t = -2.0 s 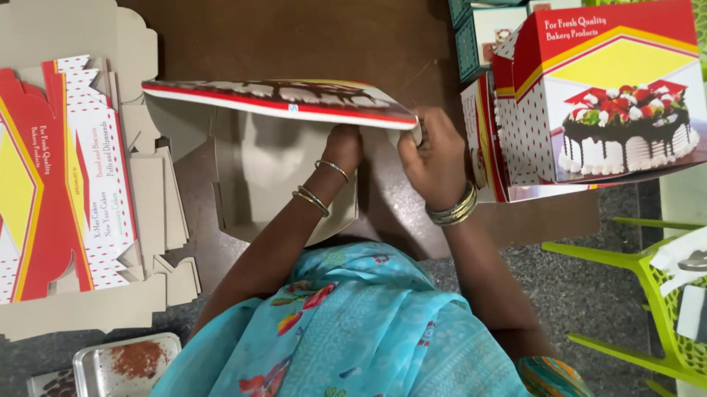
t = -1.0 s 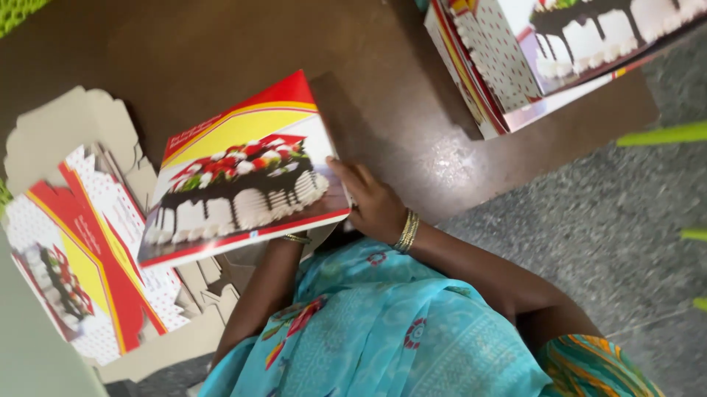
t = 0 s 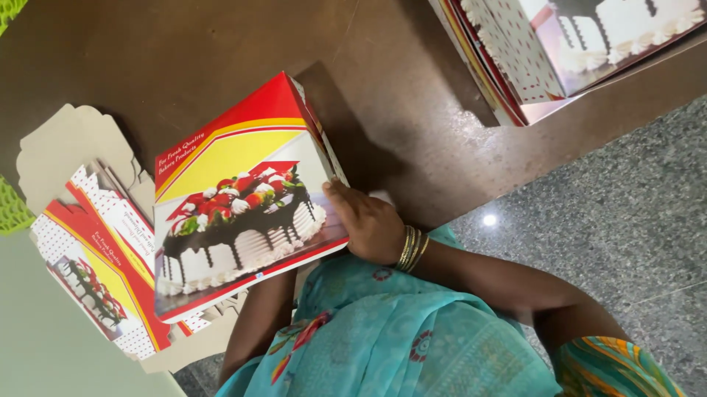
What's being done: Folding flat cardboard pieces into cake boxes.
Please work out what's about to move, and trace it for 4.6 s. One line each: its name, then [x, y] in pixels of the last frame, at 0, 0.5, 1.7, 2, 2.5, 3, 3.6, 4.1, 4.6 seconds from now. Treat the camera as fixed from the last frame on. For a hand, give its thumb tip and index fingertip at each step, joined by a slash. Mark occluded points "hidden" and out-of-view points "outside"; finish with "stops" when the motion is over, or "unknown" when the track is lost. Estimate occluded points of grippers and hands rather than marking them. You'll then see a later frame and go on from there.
red and white cake box: [245, 201] [246, 201] [224, 204] [229, 207] [237, 207] [238, 208] [237, 204] [263, 193] [270, 132]
left hand: [333, 200]/[334, 194] [328, 215]/[329, 208] [306, 248]/[309, 240] [306, 253]/[308, 245] [306, 258]/[308, 249] [305, 260]/[308, 251] [305, 267]/[308, 255] [297, 274]/[299, 257] [212, 220]/[238, 205]
right hand: [350, 219]/[329, 182] [344, 214]/[327, 184] [339, 237]/[324, 204] [339, 231]/[327, 202] [338, 228]/[332, 200] [349, 221]/[340, 193] [332, 225]/[322, 191] [395, 195]/[368, 143] [338, 95]/[353, 96]

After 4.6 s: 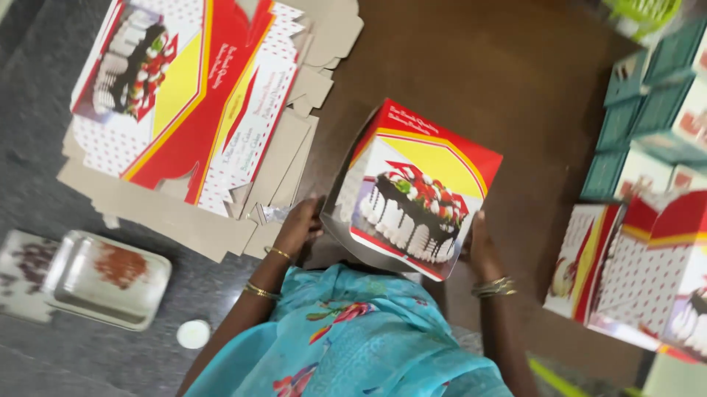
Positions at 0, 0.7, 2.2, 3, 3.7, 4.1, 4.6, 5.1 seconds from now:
red and white cake box: [411, 190] [414, 162] [370, 164] [364, 154] [376, 155] [377, 154] [373, 156] [371, 157]
left hand: [310, 196]/[322, 202] [361, 217]/[309, 162] [368, 230]/[318, 169] [372, 232]/[320, 171] [360, 166]/[336, 147] [359, 159]/[339, 152] [353, 162]/[331, 152] [357, 164]/[331, 153]
right hand: [478, 213]/[467, 217] [493, 196]/[484, 185] [426, 220]/[428, 187] [395, 233]/[379, 199] [405, 238]/[384, 202] [399, 232]/[381, 195] [406, 236]/[389, 200] [383, 235]/[369, 189]

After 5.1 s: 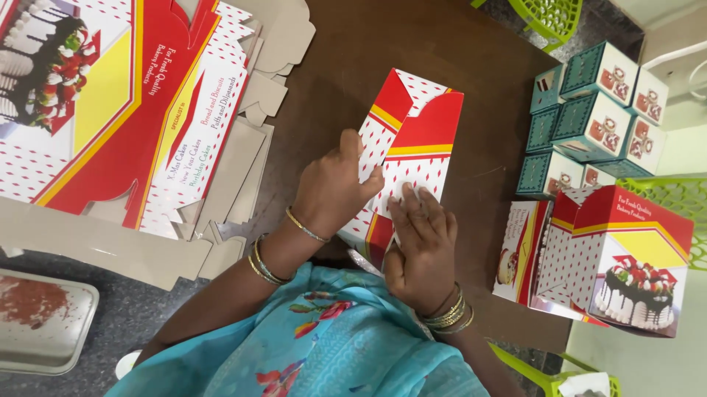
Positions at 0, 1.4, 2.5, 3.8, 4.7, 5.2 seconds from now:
red and white cake box: [400, 165] [403, 167] [391, 158] [380, 154] [408, 154] [403, 151]
left hand: [380, 168]/[355, 150] [382, 178]/[355, 163] [315, 161]/[299, 163] [313, 208]/[311, 181] [357, 211]/[363, 172] [387, 218]/[401, 187]
right hand: [398, 244]/[395, 198] [384, 217]/[399, 195] [475, 207]/[474, 188] [412, 237]/[426, 215] [422, 241]/[444, 222] [415, 241]/[428, 226]

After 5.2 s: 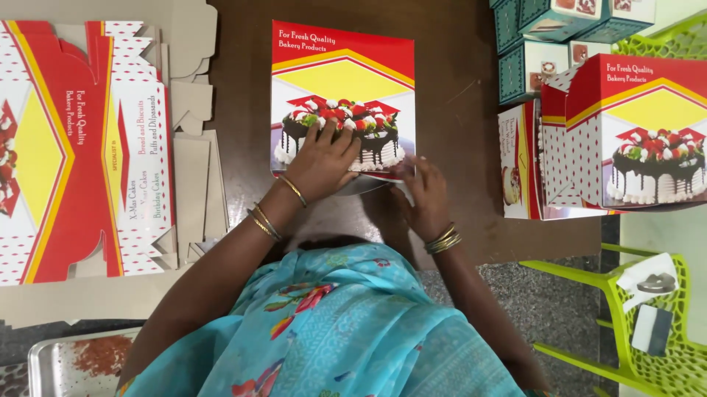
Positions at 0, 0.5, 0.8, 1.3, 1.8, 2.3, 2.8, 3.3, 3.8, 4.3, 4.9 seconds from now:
red and white cake box: [344, 103] [351, 100] [351, 97] [347, 97] [348, 96] [354, 95] [357, 96] [355, 97] [354, 99] [348, 97] [347, 100]
left hand: [355, 178]/[357, 141] [370, 177]/[376, 147] [383, 171]/[393, 145] [376, 165]/[388, 145] [350, 165]/[363, 142] [318, 179]/[307, 134] [306, 166]/[303, 138] [297, 168]/[306, 137] [369, 164]/[389, 144] [358, 163]/[378, 143] [356, 164]/[378, 145]
right hand: [392, 191]/[397, 171] [381, 201]/[376, 191] [383, 203]/[378, 190] [416, 177]/[421, 168] [413, 174]/[415, 170] [355, 198]/[358, 180] [345, 200]/[335, 190] [380, 191]/[377, 179] [396, 196]/[388, 182] [401, 185]/[398, 176] [397, 184]/[398, 174]

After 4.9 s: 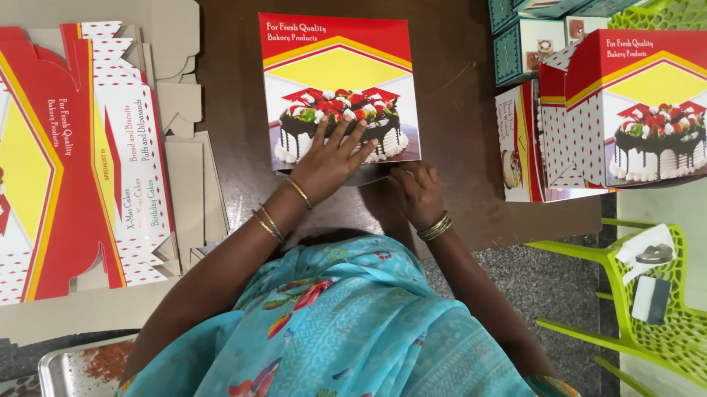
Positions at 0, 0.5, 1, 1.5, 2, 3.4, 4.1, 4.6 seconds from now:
red and white cake box: [339, 94] [339, 93] [336, 92] [340, 89] [337, 87] [340, 93] [349, 92] [660, 63]
left hand: [351, 160]/[373, 138] [351, 159]/[372, 140] [364, 180]/[370, 140] [360, 165]/[367, 140] [308, 172]/[306, 141] [317, 175]/[311, 149] [315, 171]/[290, 128] [498, 173]/[520, 129]
right hand: [394, 178]/[394, 168] [408, 161]/[408, 151] [406, 166]/[411, 155] [408, 165]/[410, 156] [406, 165]/[410, 154] [394, 169]/[403, 159] [396, 164]/[404, 152] [652, 166]/[679, 149]

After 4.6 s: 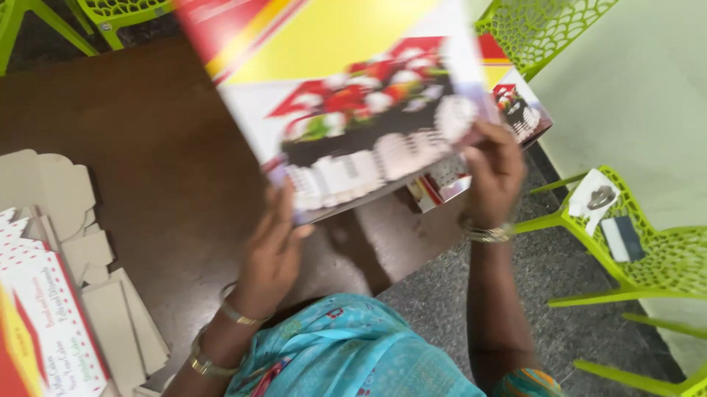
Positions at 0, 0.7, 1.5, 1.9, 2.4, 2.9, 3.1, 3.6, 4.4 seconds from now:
red and white cake box: [348, 83] [453, 69] [439, 66] [443, 57] [461, 94] hidden hidden hidden hidden
flat printed cardboard box blank: [22, 320] [22, 320] [22, 320] [22, 320] [22, 320] [22, 320] outside outside outside
left hand: [301, 228]/[289, 182] [472, 205]/[446, 135] [472, 201]/[438, 135] [471, 194]/[439, 129] [375, 194]/[323, 155] [132, 363]/[78, 389] outside outside outside
right hand: [465, 150]/[477, 125] [583, 77]/[589, 63] [593, 74]/[598, 60] [606, 65]/[611, 50] unknown

